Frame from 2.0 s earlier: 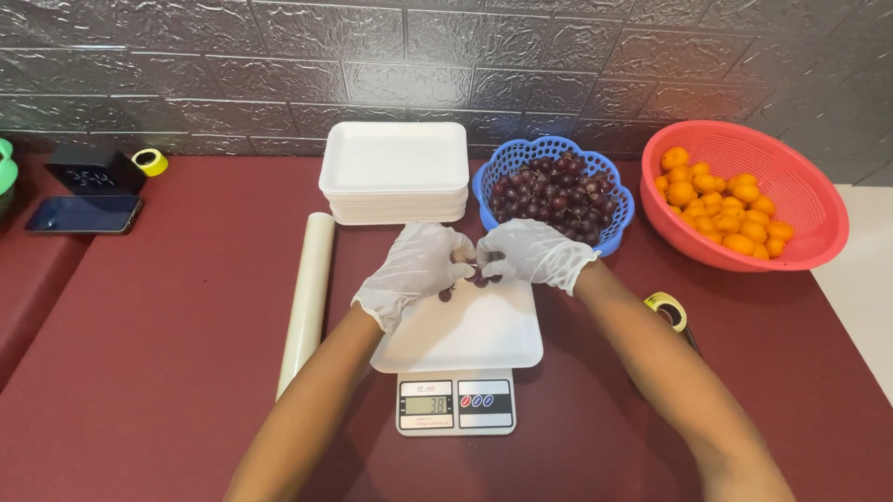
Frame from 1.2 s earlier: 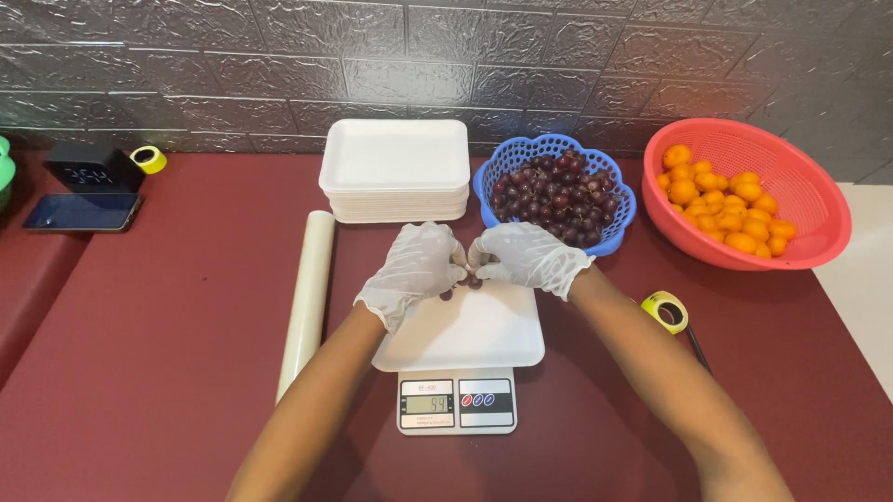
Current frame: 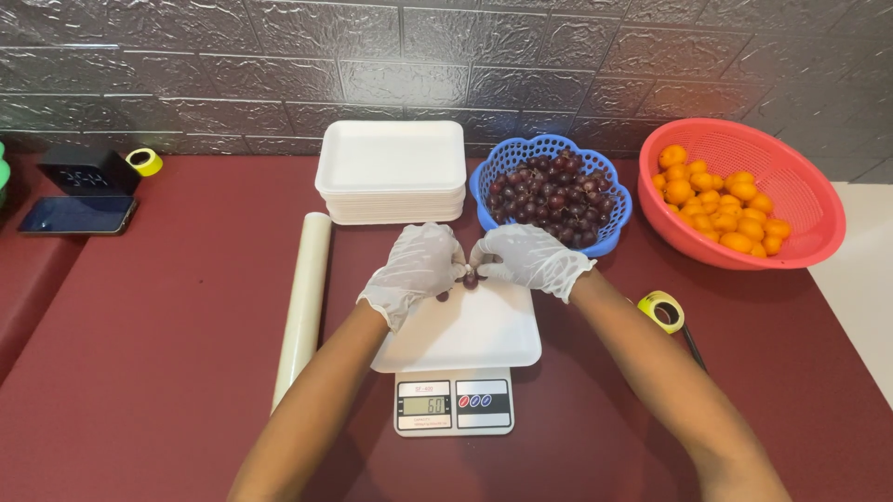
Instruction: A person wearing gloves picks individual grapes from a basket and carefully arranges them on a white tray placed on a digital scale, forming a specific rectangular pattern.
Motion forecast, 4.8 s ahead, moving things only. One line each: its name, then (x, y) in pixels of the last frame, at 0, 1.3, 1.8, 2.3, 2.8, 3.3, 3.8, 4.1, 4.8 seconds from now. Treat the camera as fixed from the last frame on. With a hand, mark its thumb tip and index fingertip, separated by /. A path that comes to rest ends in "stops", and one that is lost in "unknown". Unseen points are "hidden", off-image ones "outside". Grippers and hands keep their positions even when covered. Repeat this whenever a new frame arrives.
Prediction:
small sprig of dark red grapes: hidden hidden hidden hidden (535, 194) (531, 189) (523, 237) (514, 275) (509, 282)
left hand: (456, 276)/(460, 272) (446, 256)/(449, 251) (477, 212)/(481, 206) (538, 192)/(542, 191) (521, 193)/(524, 193) (524, 186)/(531, 183) (514, 233)/(521, 219) (504, 272)/(507, 260) (501, 277)/(496, 267)
right hand: (478, 273)/(474, 264) (496, 261)/(490, 249) (550, 210)/(543, 197) (573, 190)/(573, 178) (540, 200)/(542, 192) (538, 184)/(545, 174) (527, 231)/(528, 226) (517, 261)/(515, 257) (515, 271)/(514, 266)

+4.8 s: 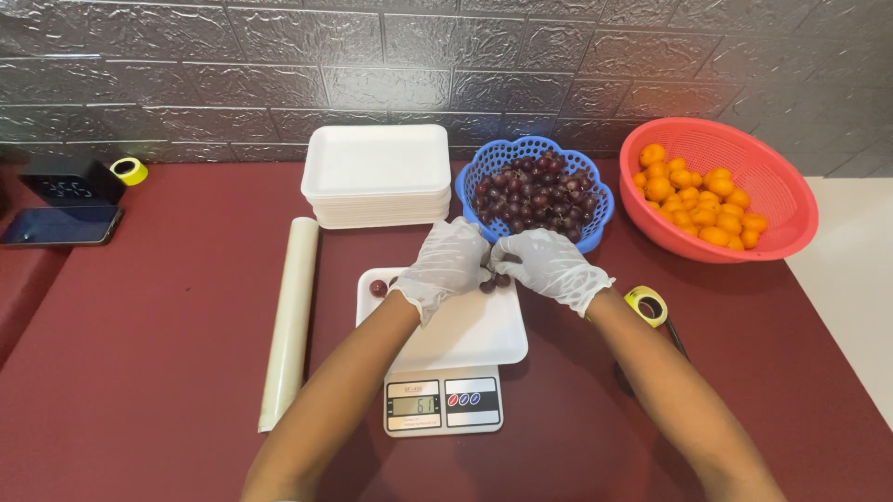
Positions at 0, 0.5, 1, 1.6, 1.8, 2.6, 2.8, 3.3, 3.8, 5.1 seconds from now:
pair of dark red grapes: hidden hidden hidden hidden hidden hidden hidden hidden (497, 222) (435, 347)
left hand: (485, 277)/(481, 267) (492, 277)/(486, 266) (480, 264)/(479, 256) (493, 209)/(496, 206) (499, 196)/(504, 196) (516, 201)/(518, 200) (513, 200)/(515, 198) (500, 195)/(506, 193) (485, 230)/(492, 212) (439, 360)/(434, 340)
right hand: (499, 270)/(497, 265) (499, 272)/(501, 266) (503, 264)/(499, 259) (552, 194)/(551, 183) (550, 191)/(548, 176) (528, 206)/(536, 202) (530, 204)/(539, 200) (537, 186)/(542, 183) (512, 219)/(514, 216) (440, 349)/(447, 336)

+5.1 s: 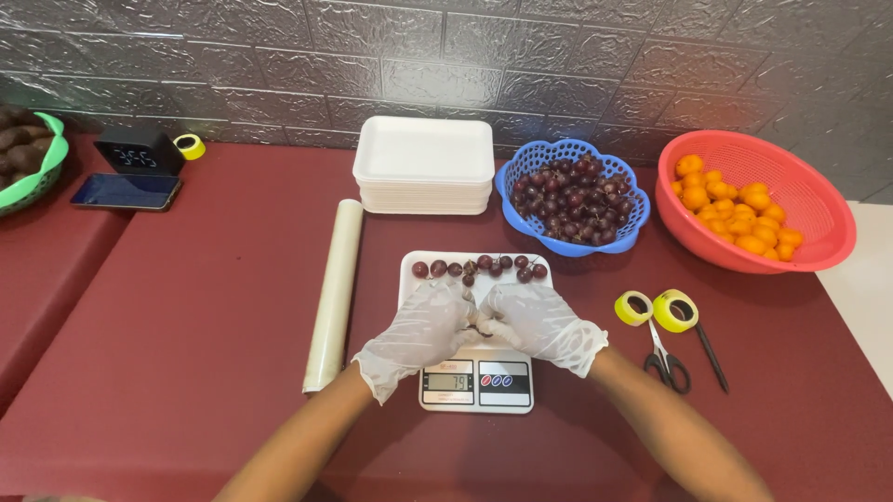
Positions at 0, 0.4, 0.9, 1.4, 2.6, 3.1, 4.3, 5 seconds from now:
left hand: (477, 339)/(472, 321) (468, 339)/(467, 318) (469, 342)/(469, 321) (465, 341)/(468, 319) (465, 335)/(465, 311) (467, 339)/(471, 327) (462, 338)/(467, 323) (477, 316)/(471, 302)
right hand: (480, 327)/(487, 317) (476, 330)/(480, 316) (486, 335)/(485, 315) (485, 336)/(484, 313) (485, 333)/(484, 305) (488, 337)/(485, 310) (486, 340)/(488, 312) (503, 322)/(504, 303)

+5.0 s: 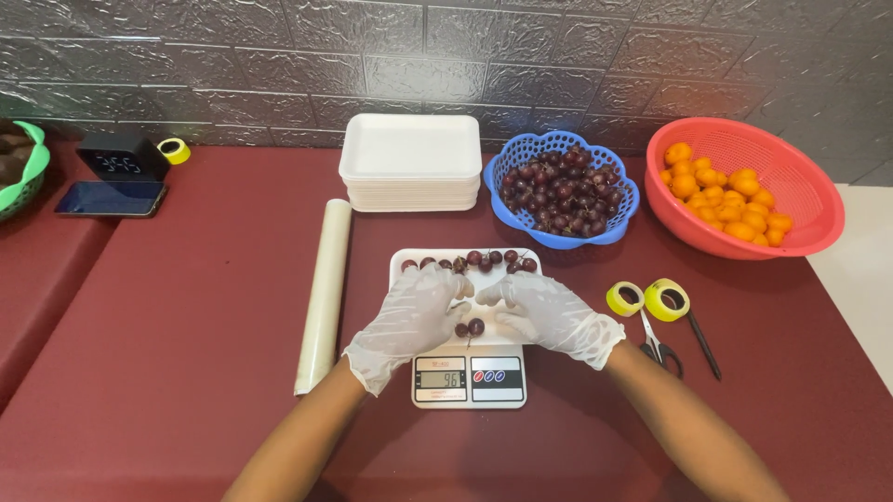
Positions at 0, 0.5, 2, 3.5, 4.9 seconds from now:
pair of dark red grapes: hidden hidden (564, 192) (496, 323) (500, 323)
left hand: (466, 312)/(460, 299) (521, 252)/(520, 244) (562, 202)/(565, 180) (484, 327)/(488, 314) (490, 322)/(493, 308)
right hand: (492, 318)/(493, 298) (551, 237)/(547, 226) (575, 192)/(575, 179) (505, 328)/(494, 316) (515, 332)/(507, 303)

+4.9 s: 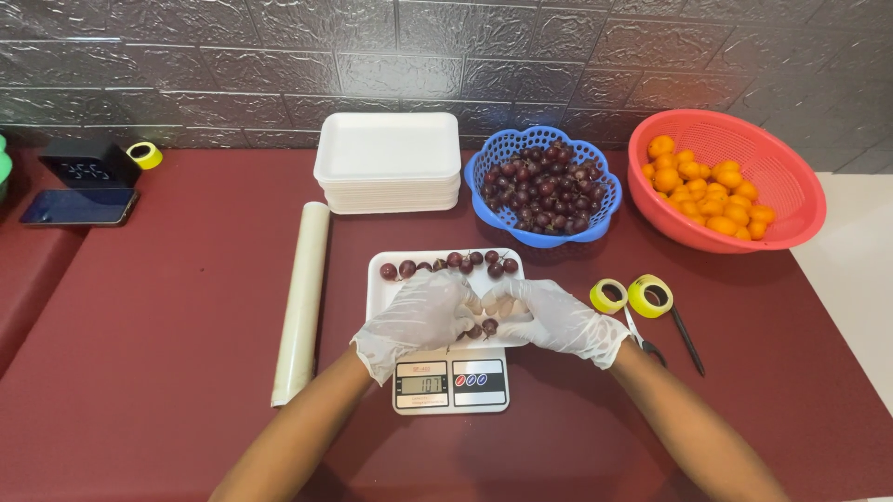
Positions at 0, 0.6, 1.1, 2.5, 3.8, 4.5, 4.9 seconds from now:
small sprig of dark red grapes: hidden hidden hidden (529, 219) (473, 226) (404, 320) (400, 334)
left hand: (470, 329)/(473, 313) (471, 322)/(477, 321) (464, 319)/(475, 313) (527, 225)/(516, 204) (466, 225)/(469, 219) (389, 325)/(393, 314) (386, 336)/(388, 324)
right hand: (495, 338)/(487, 308) (493, 341)/(489, 316) (494, 337)/(483, 310) (534, 226)/(536, 218) (479, 227)/(474, 215) (397, 310)/(409, 302) (399, 336)/(401, 324)

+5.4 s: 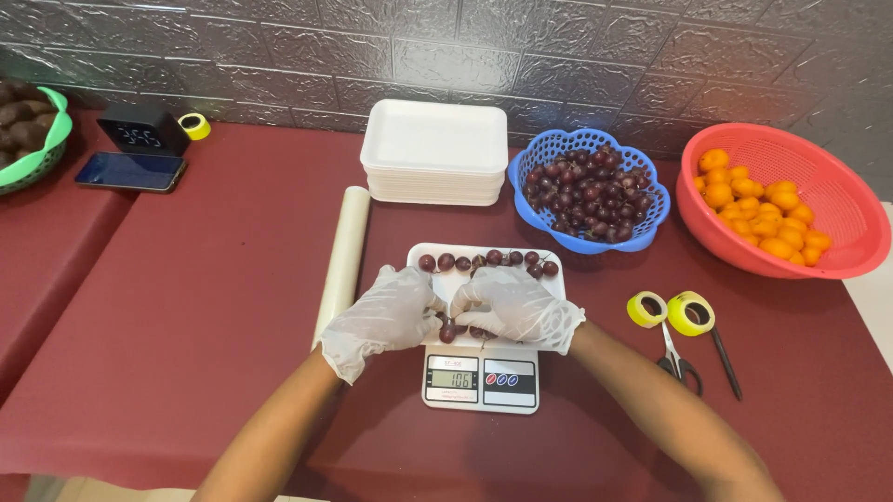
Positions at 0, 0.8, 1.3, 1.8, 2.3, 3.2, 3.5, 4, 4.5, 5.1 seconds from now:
left hand: (433, 328)/(437, 317) (441, 336)/(446, 317) (440, 338)/(446, 319) (442, 311)/(444, 300) (458, 299)/(459, 290) (459, 299)/(464, 287) (472, 287)/(477, 276) (543, 212)/(554, 187) (544, 180)/(554, 151) (546, 191)/(556, 173)
right hand: (453, 326)/(451, 317) (450, 327)/(458, 312) (454, 330)/(460, 313) (465, 311)/(470, 301) (489, 301)/(491, 290) (480, 296)/(479, 285) (491, 288)/(488, 278) (607, 202)/(611, 166) (585, 178)/(620, 118) (553, 189)/(560, 190)

